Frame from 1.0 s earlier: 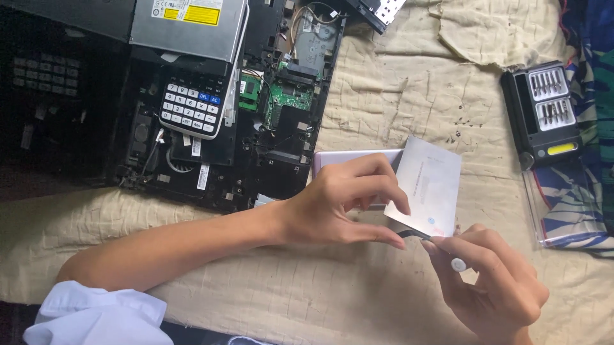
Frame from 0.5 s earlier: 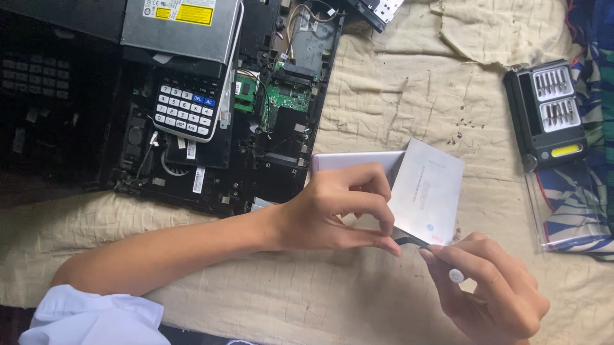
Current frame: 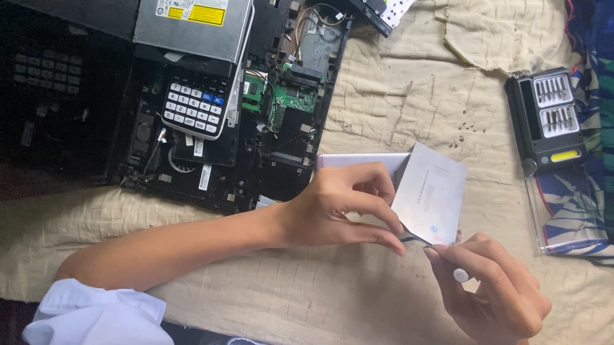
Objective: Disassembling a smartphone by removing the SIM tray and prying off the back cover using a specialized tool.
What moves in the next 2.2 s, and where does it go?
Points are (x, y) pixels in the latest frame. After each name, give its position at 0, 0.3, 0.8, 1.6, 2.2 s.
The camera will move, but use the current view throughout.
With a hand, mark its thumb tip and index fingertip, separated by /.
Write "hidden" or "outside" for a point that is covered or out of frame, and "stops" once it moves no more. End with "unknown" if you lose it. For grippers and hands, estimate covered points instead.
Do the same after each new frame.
small screwdriver with white cap: (460, 274) (458, 273) (427, 259) (411, 244) (414, 244)
left hand: (395, 250)/(395, 235) (394, 254)/(396, 235) (395, 235)/(393, 234) (376, 248)/(388, 238) (382, 240)/(387, 239)
right hand: (433, 247)/(444, 249) (431, 247)/(444, 250) (417, 252)/(417, 246) (409, 257)/(409, 244) (405, 252)/(411, 246)

